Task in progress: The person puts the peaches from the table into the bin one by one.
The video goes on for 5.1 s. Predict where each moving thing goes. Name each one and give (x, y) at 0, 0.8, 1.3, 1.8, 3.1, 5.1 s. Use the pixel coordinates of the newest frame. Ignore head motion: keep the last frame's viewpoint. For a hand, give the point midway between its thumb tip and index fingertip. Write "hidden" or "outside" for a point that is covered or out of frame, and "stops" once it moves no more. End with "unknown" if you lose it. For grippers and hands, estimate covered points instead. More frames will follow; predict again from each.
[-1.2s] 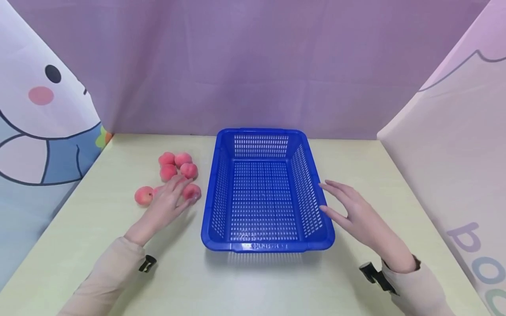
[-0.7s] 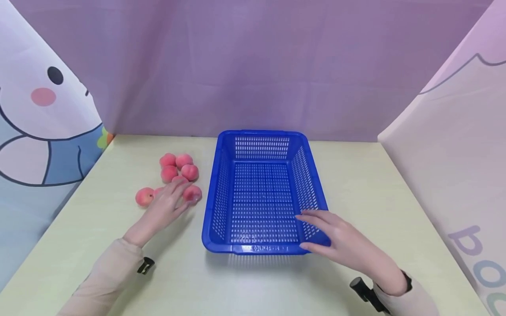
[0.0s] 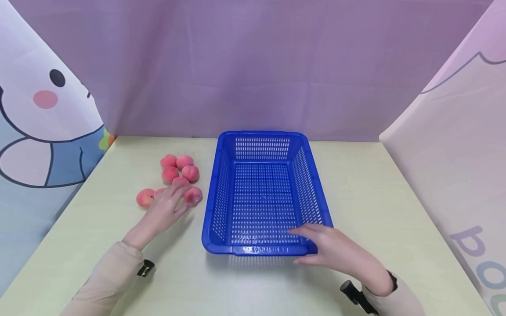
pink peach: (194, 196) (194, 196) (194, 196) (193, 199) (193, 188) (255, 151)
left hand: (188, 196) (190, 197) (195, 197) (199, 198) (192, 186) (257, 152)

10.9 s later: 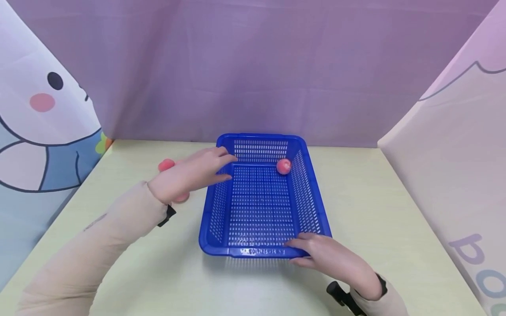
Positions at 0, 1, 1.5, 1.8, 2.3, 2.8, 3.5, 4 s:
left hand: (232, 170) (199, 180) (185, 186) (180, 194) (176, 195) (170, 201) (164, 203) (163, 204)

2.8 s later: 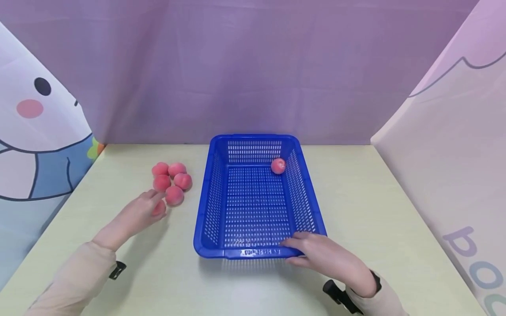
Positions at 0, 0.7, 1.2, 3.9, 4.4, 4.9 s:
pink peach: (157, 208) (157, 207) (157, 208) (188, 182) (203, 175) (219, 173)
left hand: (165, 204) (159, 207) (158, 207) (188, 181) (204, 175) (219, 172)

